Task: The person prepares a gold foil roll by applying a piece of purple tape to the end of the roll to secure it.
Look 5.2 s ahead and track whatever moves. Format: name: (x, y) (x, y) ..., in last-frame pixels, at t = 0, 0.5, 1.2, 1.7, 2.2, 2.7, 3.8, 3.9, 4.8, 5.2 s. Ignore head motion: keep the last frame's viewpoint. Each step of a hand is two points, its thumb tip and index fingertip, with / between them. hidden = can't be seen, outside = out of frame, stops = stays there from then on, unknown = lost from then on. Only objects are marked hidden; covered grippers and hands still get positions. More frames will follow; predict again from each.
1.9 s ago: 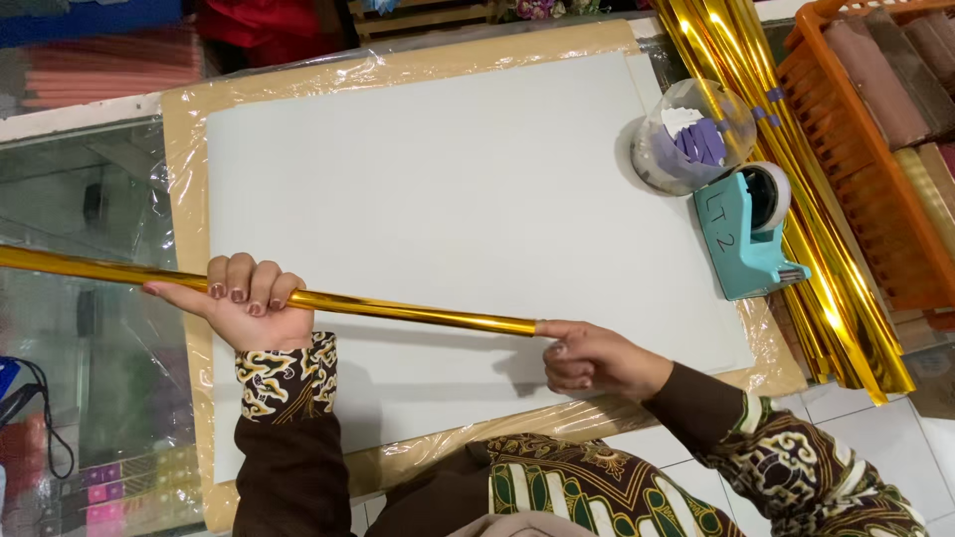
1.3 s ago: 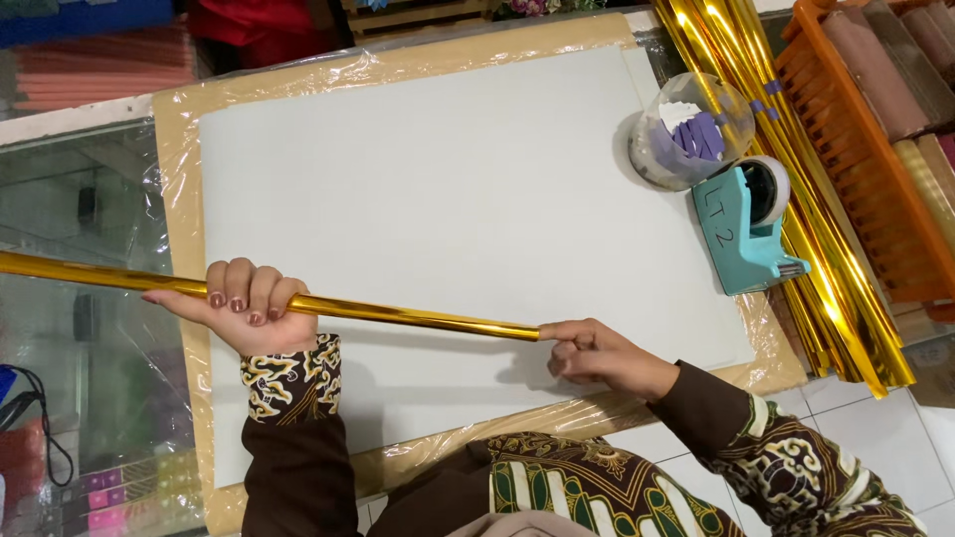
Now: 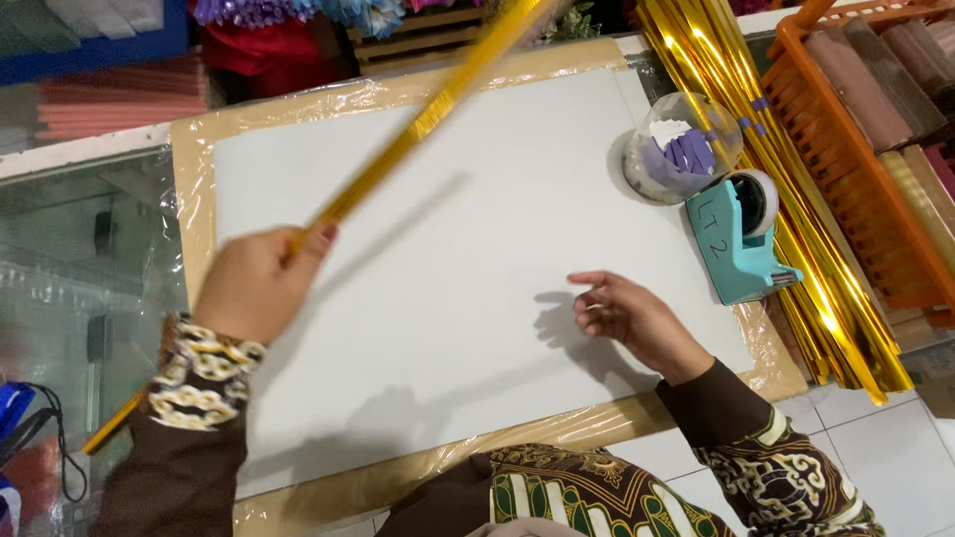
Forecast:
gold foil roll: (306, 236) (360, 354) (370, 364) (408, 405) (394, 370) (419, 396) (395, 380) (403, 383) (57, 421) (258, 335)
left hand: (332, 232)/(313, 269) (372, 360)/(325, 369) (365, 380)/(327, 387) (390, 406)/(351, 449) (384, 388)/(342, 409) (400, 395)/(356, 438) (381, 393)/(341, 421) (388, 396)/(341, 426) outside (184, 344)/(232, 350)
right hand: (596, 292)/(572, 280) (650, 251)/(710, 203) (688, 183)/(704, 155) (740, 196)/(748, 142) (711, 150)/(679, 148) (825, 176)/(813, 110) (737, 158)/(718, 143) (778, 164)/(744, 129) (618, 272)/(597, 279) (562, 413)/(554, 387)

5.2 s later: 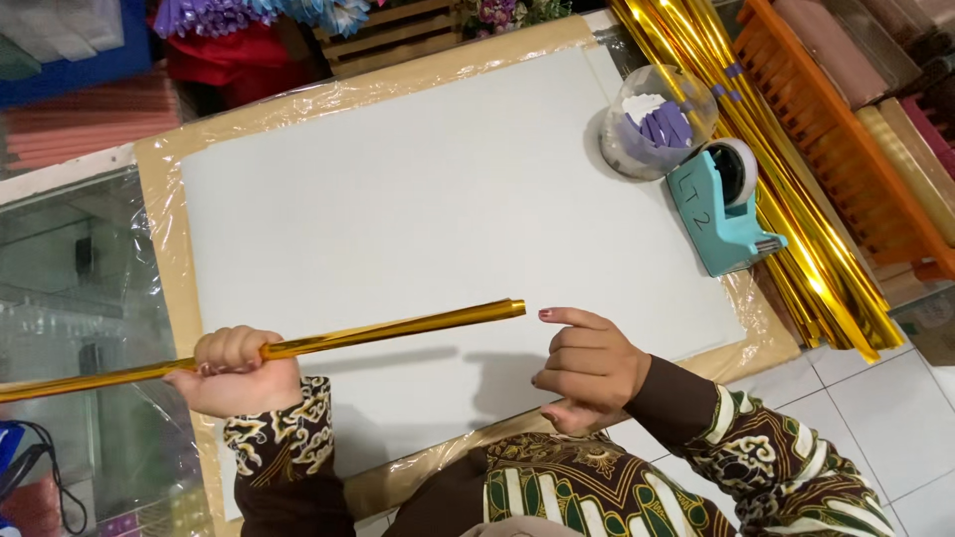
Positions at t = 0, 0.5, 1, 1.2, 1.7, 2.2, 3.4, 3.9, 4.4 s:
gold foil roll: (239, 355) (237, 358) (229, 343) (230, 347) (189, 357) (224, 346) (135, 356) (303, 365) (343, 376)
left hand: (162, 371)/(213, 373) (180, 354)/(218, 369) (144, 351)/(213, 358) (132, 362)/(203, 365) (85, 379)/(165, 370) (132, 353)/(201, 358) (9, 356)/(98, 370) (293, 389)/(255, 404) (330, 398)/(287, 412)
right hand: (546, 407)/(538, 381) (539, 402)/(549, 383) (540, 415)/(556, 399) (549, 386)/(563, 395) (534, 292)/(553, 330) (513, 399)/(523, 388) (512, 326)/(515, 339) (696, 197)/(690, 179) (632, 238)/(644, 181)

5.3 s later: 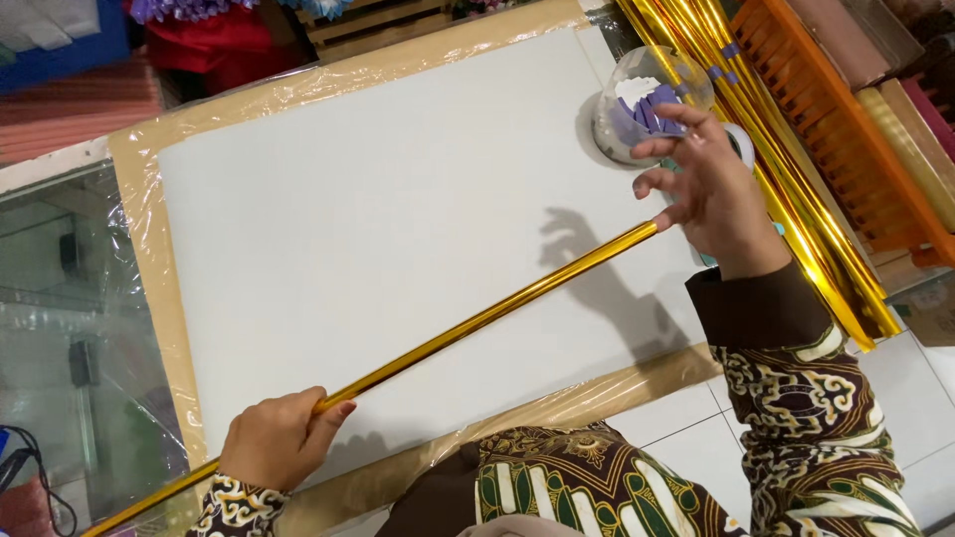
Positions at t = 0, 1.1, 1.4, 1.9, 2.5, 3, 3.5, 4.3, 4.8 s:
gold foil roll: (366, 382) (423, 439) (398, 383) (448, 311) (448, 309) (448, 307) (440, 302) (427, 301) (408, 289)
purple tape strip: hidden hidden hidden hidden hidden hidden hidden (645, 112) (626, 119)
left hand: (345, 408)/(307, 430) (406, 442)/(372, 487) (375, 397)/(337, 442) (428, 348)/(403, 379) (438, 331)/(430, 316) (450, 314)/(440, 308) (442, 309)/(436, 302) (425, 313)/(422, 306) (405, 304)/(398, 297)
right hand: (684, 135)/(663, 112) (761, 149)/(740, 107) (710, 150)/(700, 144) (475, 286)/(457, 281) (475, 263)/(475, 273) (480, 260)/(479, 270) (501, 272)/(501, 260) (643, 128)/(657, 106) (618, 127)/(623, 114)

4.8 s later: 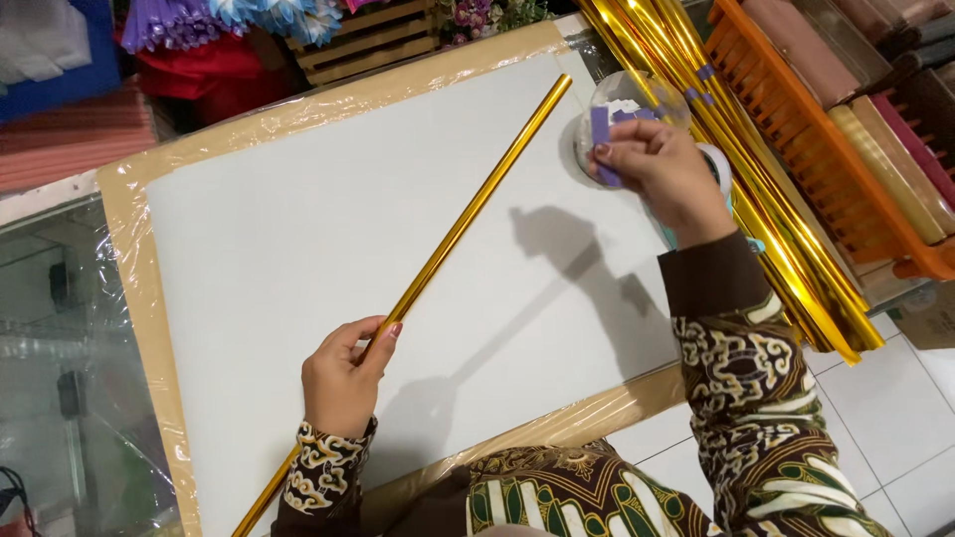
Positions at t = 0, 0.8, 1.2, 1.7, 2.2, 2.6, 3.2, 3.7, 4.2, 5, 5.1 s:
gold foil roll: (395, 316) (402, 328) (400, 322) (400, 321) (400, 323) (398, 328) (405, 330) (411, 328) (411, 331) (419, 327) (420, 326)
purple tape strip: (603, 145) (481, 298) (461, 312) (467, 295) (468, 301) (454, 313) (447, 311) (457, 330) (457, 339) (461, 343) (463, 344)
left hand: (393, 331)/(386, 324) (397, 349)/(392, 341) (394, 342)/(388, 332) (394, 338)/(387, 330) (396, 336)/(389, 328) (401, 335)/(390, 326) (409, 337)/(399, 327) (414, 338)/(403, 327) (415, 339)/(404, 328) stops
right hand: (596, 153)/(600, 139) (477, 304)/(474, 288) (483, 315)/(461, 305) (461, 315)/(467, 288) (453, 310)/(459, 287) (449, 312)/(463, 310) (447, 309)/(457, 304) (444, 318)/(452, 310) (440, 330)/(448, 321) (440, 322)/(449, 310) (441, 320)/(452, 309)

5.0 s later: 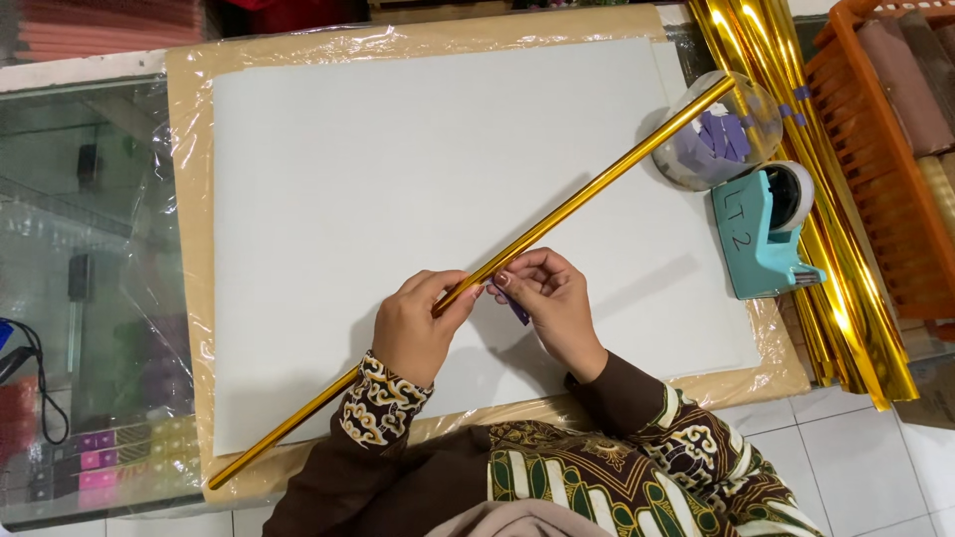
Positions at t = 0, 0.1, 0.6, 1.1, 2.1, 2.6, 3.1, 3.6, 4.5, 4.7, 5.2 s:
gold foil roll: (476, 277) (477, 277) (501, 286) (503, 282) (508, 273) (496, 269) (483, 271) (490, 272) (498, 286) stops
purple tape strip: (513, 303) (516, 304) (517, 305) (494, 256) (496, 250) (501, 271) (502, 277) (495, 271) (504, 282) stops
left hand: (474, 290)/(464, 279) (476, 291)/(465, 280) (484, 307)/(485, 298) (484, 301)/(488, 297) (489, 295)/(501, 270) (477, 292)/(485, 269) (470, 288)/(477, 265) (476, 289)/(484, 266) (486, 302)/(490, 287) (485, 304)/(492, 289) (495, 304)/(487, 294)
right hand: (498, 278)/(507, 269) (499, 275)/(511, 268) (501, 293)/(498, 268) (501, 281)/(503, 265) (504, 275)/(509, 258) (511, 278)/(501, 273) (501, 298)/(503, 281) (509, 280)/(501, 287) (506, 274)/(505, 278) (506, 278)/(508, 279) (502, 298)/(505, 273)

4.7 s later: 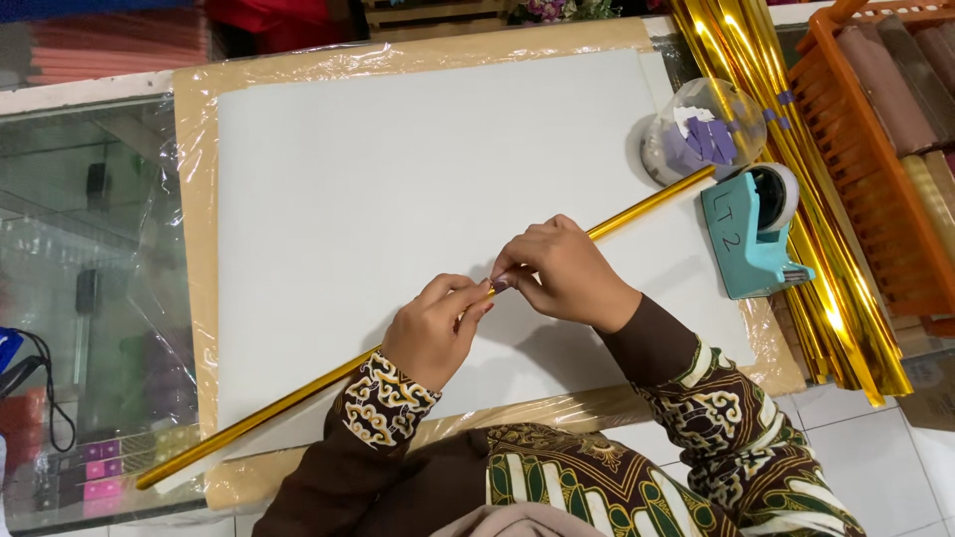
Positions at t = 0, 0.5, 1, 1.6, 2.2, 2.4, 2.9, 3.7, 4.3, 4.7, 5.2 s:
gold foil roll: (489, 286) (488, 291) (488, 303) (488, 303) (487, 304) (489, 304) (496, 301) (498, 304) (499, 300) (500, 302) (492, 293)
purple tape strip: (498, 283) (497, 287) (494, 302) (494, 302) (491, 304) (493, 304) (498, 302) (502, 305) (502, 300) (503, 300) (495, 292)
piece of clear tape: hidden hidden hidden hidden hidden hidden hidden (801, 271) (784, 290) (618, 315) (518, 312)
left hand: (480, 303)/(487, 288) (489, 302)/(481, 293) (485, 320)/(480, 299) (481, 308)/(482, 300) (479, 309)/(483, 302) (478, 309)/(483, 300) (484, 307)/(488, 305) (486, 308)/(489, 309) (485, 304)/(487, 302) (485, 307)/(490, 297) (481, 298)/(487, 285)
right hand: (500, 278)/(502, 278) (496, 297)/(499, 272) (500, 306)/(505, 294) (502, 302)/(500, 287) (500, 307)/(498, 290) (518, 292)/(517, 287) (810, 260)/(815, 250) (811, 266)/(798, 268) (788, 294)/(781, 300) (610, 320)/(607, 312) (513, 310)/(532, 279)

